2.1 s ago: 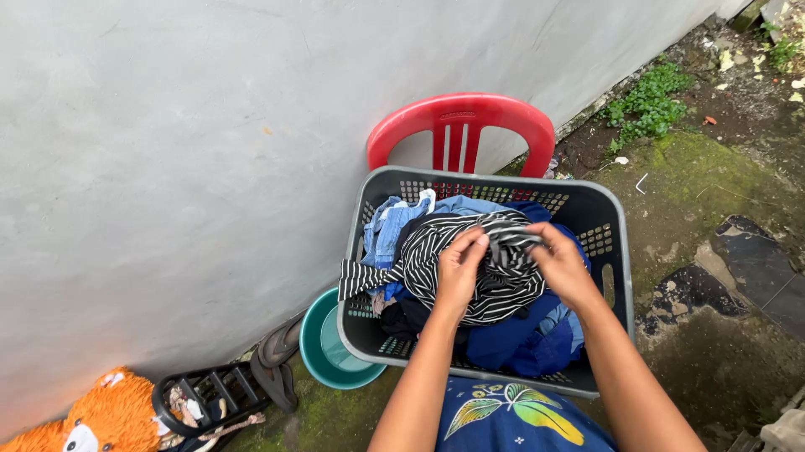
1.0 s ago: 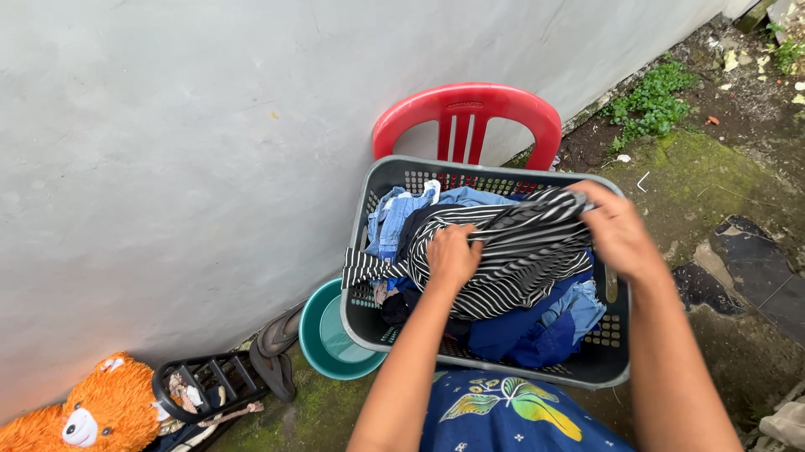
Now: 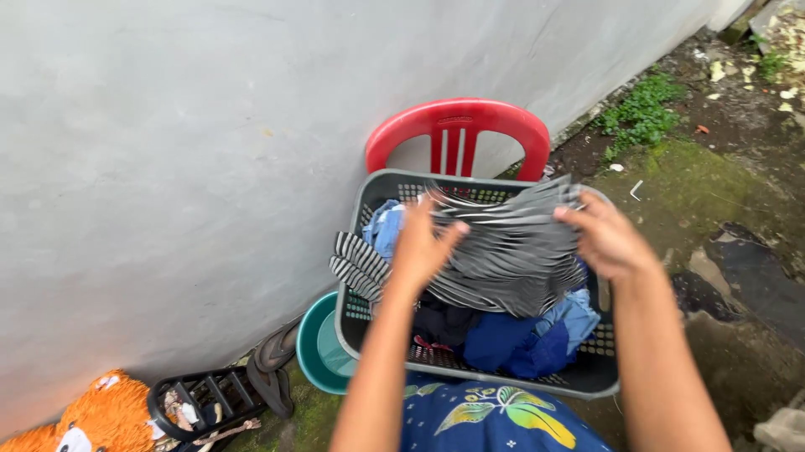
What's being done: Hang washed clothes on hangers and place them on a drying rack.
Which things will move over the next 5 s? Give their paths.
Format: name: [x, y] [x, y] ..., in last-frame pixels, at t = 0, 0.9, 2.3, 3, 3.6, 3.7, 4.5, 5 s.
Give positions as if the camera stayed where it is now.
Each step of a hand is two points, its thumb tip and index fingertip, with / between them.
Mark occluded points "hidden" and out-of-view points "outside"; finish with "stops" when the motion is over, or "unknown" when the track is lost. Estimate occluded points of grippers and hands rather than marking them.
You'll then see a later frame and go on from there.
black and white striped shirt: [497, 254] [475, 262] [453, 262] stops
left hand: [466, 227]/[444, 199] [408, 242]/[421, 239] [450, 246]/[461, 247] [507, 243]/[493, 233] [473, 237]/[472, 230] [490, 257]/[474, 238] [514, 250]/[504, 234] [505, 251]/[508, 251]
right hand: [556, 209]/[555, 189] [562, 220]/[553, 219] [493, 272]/[491, 269] [544, 216]/[540, 223] [538, 235]/[546, 229] [536, 238]/[546, 224] [534, 224]/[526, 226] [566, 226]/[556, 224]

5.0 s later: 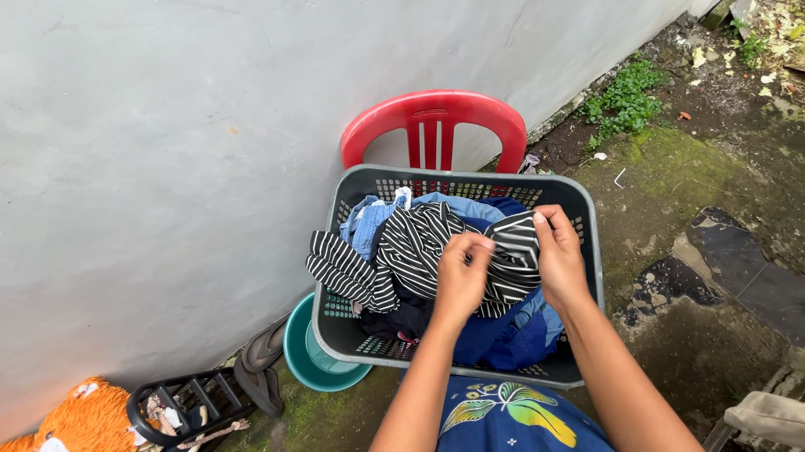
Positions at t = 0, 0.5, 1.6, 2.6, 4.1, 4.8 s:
black and white striped shirt: [434, 255] [430, 254] [454, 253] [431, 252] stops
left hand: [489, 246]/[492, 246] [462, 233]/[470, 239] [445, 231]/[439, 232] [487, 258]/[473, 224] [487, 247]/[495, 252] [477, 250]/[472, 228]
right hand: [548, 217]/[539, 216] [504, 254]/[503, 254] [554, 220]/[548, 216] [513, 244]/[515, 242] [537, 231]/[529, 233] [505, 255]/[506, 234]

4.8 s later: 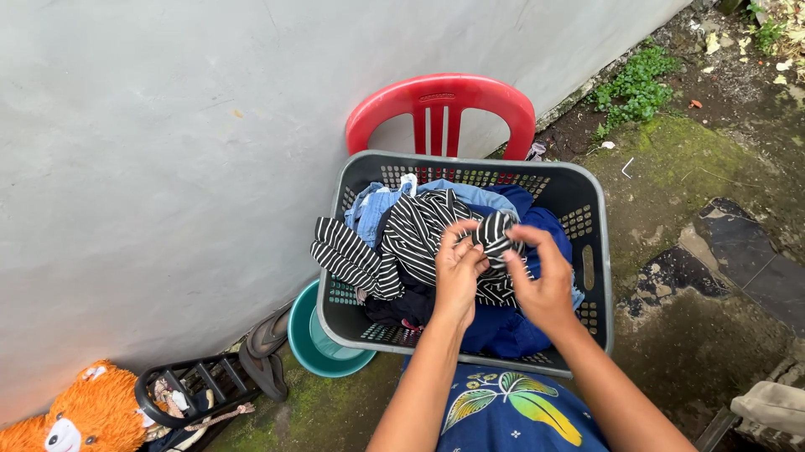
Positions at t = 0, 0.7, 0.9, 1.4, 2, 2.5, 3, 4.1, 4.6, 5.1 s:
black and white striped shirt: [434, 245] [433, 245] [433, 245] [436, 245] [429, 249] [435, 249] [438, 246] [471, 221] [473, 228] [465, 231]
left hand: [481, 247]/[476, 225] [458, 240]/[466, 231] [497, 253]/[486, 229] [476, 248]/[485, 231] [499, 255]/[505, 214] [415, 275]/[416, 266] [407, 283]/[409, 274] [402, 256]/[389, 240] [450, 266]/[457, 263] [477, 274]/[489, 264]
right hand: [509, 252]/[511, 232] [494, 254]/[493, 245] [513, 241]/[511, 242] [545, 231]/[537, 240] [527, 257]/[522, 234] [464, 256]/[462, 240] [461, 218]/[473, 216] [610, 194]/[615, 200] [510, 268]/[503, 263] [508, 270]/[498, 251]

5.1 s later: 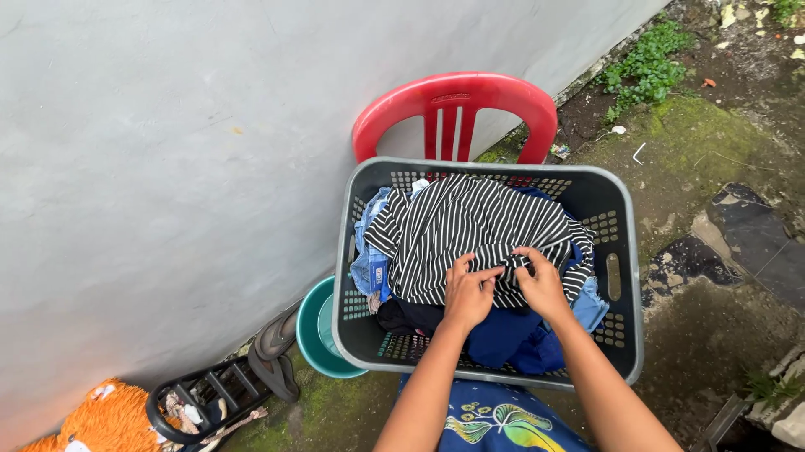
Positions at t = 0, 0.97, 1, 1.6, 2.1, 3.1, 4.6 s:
left hand: [490, 281]/[502, 270] [469, 263]/[475, 248] [466, 262]/[476, 248] [506, 258]/[509, 256] [475, 246]/[468, 231] [524, 262]/[513, 247] [435, 235]/[454, 241]
right hand: [521, 274]/[511, 254] [535, 249]/[532, 250] [539, 247]/[536, 248] [559, 232]/[550, 238] [503, 266]/[515, 255] [561, 227]/[548, 225] [549, 238]/[548, 239]

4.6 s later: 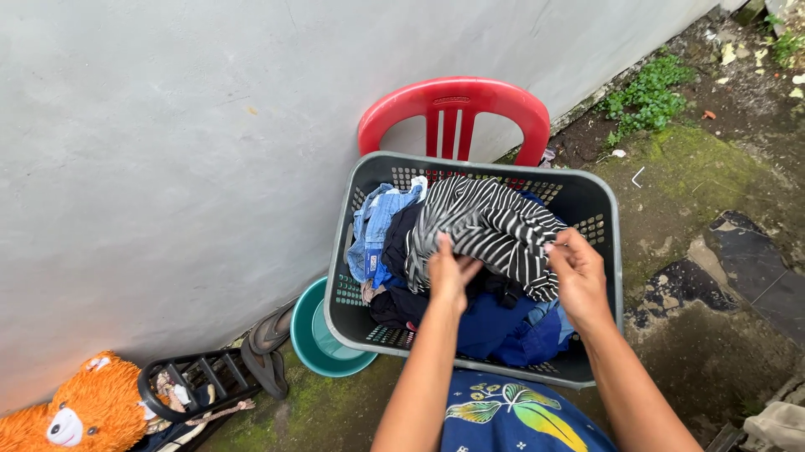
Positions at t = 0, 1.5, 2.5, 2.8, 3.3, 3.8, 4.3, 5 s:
black and white striped shirt: [484, 230] [466, 229] [464, 226] [466, 231] [468, 232] [476, 238] stops
left hand: [439, 237]/[457, 246] [491, 274]/[506, 246] [529, 256]/[517, 250] [499, 241]/[509, 252] [478, 241]/[488, 237] [436, 275]/[444, 251] [532, 281]/[527, 272] [518, 278]/[500, 260]
right hand: [550, 248]/[549, 249] [526, 248]/[519, 246] [563, 238]/[551, 237] [550, 245]/[547, 235] [504, 272]/[505, 266] [625, 228]/[622, 231] [574, 238]/[572, 240] [550, 254]/[546, 243]

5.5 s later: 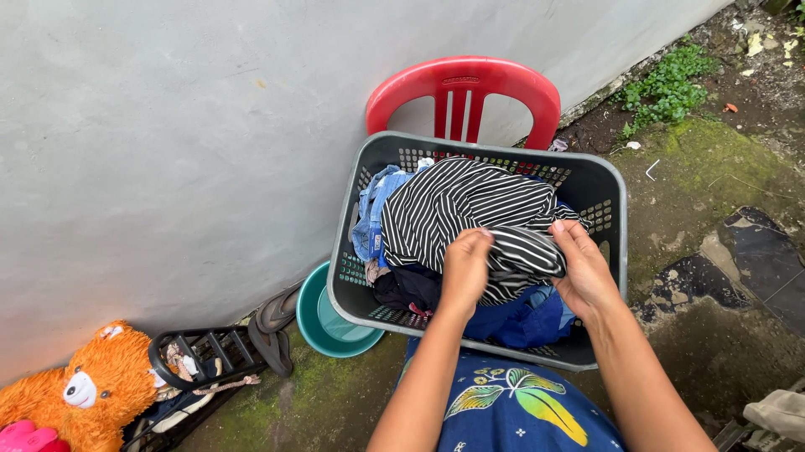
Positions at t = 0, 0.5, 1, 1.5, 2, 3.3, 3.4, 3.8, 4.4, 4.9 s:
black and white striped shirt: [475, 220] [476, 215] [449, 208] [448, 212] [516, 262] outside outside outside hidden hidden
left hand: [489, 238]/[499, 250] [426, 244]/[404, 228] [446, 273]/[446, 259] [445, 255]/[447, 239] [540, 278]/[554, 267] outside outside outside unknown
right hand: [559, 226]/[552, 230] [554, 256]/[557, 253] [447, 260]/[437, 244] [508, 227]/[503, 214] [641, 331]/[656, 311] unknown

